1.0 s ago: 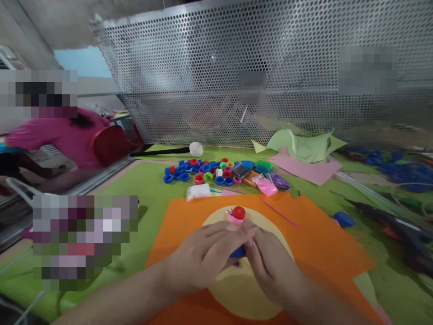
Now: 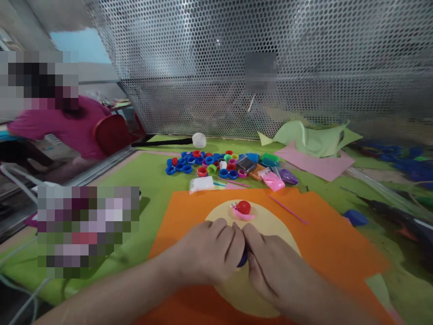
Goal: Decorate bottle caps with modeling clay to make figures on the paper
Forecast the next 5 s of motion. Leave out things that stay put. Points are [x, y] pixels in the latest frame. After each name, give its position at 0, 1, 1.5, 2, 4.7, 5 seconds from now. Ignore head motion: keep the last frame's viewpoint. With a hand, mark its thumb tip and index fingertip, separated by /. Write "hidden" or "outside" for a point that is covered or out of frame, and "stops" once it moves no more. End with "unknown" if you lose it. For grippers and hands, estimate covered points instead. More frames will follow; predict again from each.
blue bottle cap: [243, 256] [244, 276] [238, 261] [243, 268] [227, 256] [232, 254]
left hand: [236, 238]/[236, 235] [239, 254]/[233, 264] [233, 242]/[239, 237] [230, 247]/[229, 257] [236, 278]/[235, 259] [241, 271]/[230, 247]
right hand: [251, 253]/[239, 250] [257, 267]/[246, 273] [247, 263]/[242, 267] [257, 270]/[241, 271] [244, 268]/[251, 279] [250, 256]/[252, 270]

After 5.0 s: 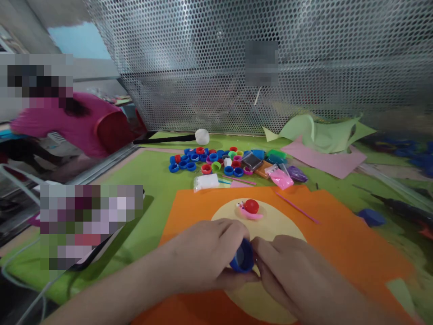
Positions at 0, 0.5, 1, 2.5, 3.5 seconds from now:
blue bottle cap: [242, 256] [241, 269] [226, 274] hidden [256, 265]
left hand: [253, 276]/[240, 249] [245, 307]/[251, 279] [234, 293]/[242, 277] [250, 267]/[256, 242] [247, 275]/[252, 241]

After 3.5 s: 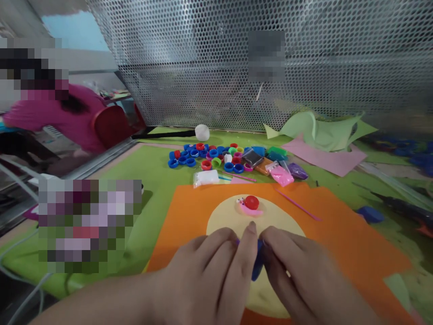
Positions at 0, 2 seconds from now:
blue bottle cap: [258, 259] [272, 292]
left hand: [249, 269]/[254, 235] [284, 314]/[287, 254]
right hand: [264, 249]/[274, 274] [292, 270]/[283, 293]

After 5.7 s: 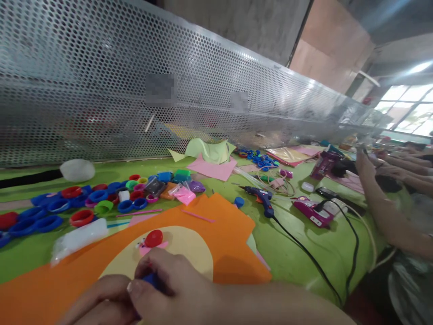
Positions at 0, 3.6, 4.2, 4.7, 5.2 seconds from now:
blue bottle cap: [152, 283] hidden [143, 305] [146, 294] [145, 314]

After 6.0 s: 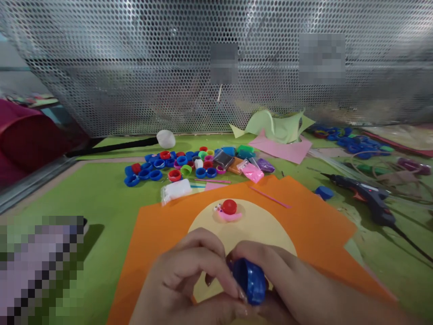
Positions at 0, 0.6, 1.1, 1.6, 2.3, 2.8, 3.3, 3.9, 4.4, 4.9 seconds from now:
blue bottle cap: [250, 281] [248, 274] [246, 267] [262, 268] [242, 264] [248, 278] [246, 284] [245, 268] [256, 270] [246, 268]
left hand: [246, 302]/[239, 302] [237, 284]/[234, 285] [238, 278]/[241, 285] [255, 299]/[260, 236] [236, 261]/[248, 244] [244, 279]/[243, 256] [240, 279]/[242, 267] [221, 275]/[240, 257] [239, 287]/[251, 264] [225, 274]/[234, 256]
right hand: [230, 309]/[232, 282] [231, 294]/[231, 267] [228, 289]/[230, 261] [275, 268]/[243, 276] [249, 256]/[245, 264] [248, 265]/[257, 280] [252, 265]/[255, 290] [253, 252]/[250, 287] [258, 258]/[253, 292] [254, 265]/[237, 258]

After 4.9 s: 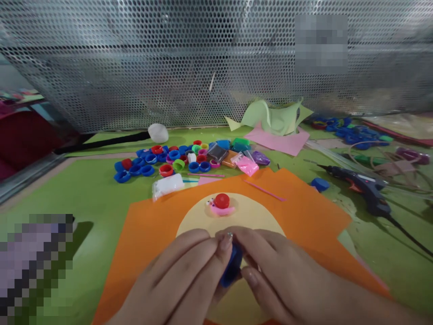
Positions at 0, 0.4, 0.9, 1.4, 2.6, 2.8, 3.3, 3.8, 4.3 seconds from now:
blue bottle cap: [233, 265] [234, 263] [228, 281] [225, 270] [235, 282] [234, 284] [230, 264] [238, 274] [233, 276]
left hand: [211, 271]/[221, 252] [224, 265]/[226, 248] [226, 277]/[221, 283] [222, 273]/[217, 260] [235, 285]/[238, 262] unknown
right hand: [241, 261]/[224, 255] [246, 245]/[245, 251] [243, 275]/[237, 268] [245, 253]/[247, 269] [246, 267]/[256, 283] [255, 263]/[258, 292] [249, 254]/[248, 269] [246, 269]/[244, 275] [250, 262]/[253, 285]

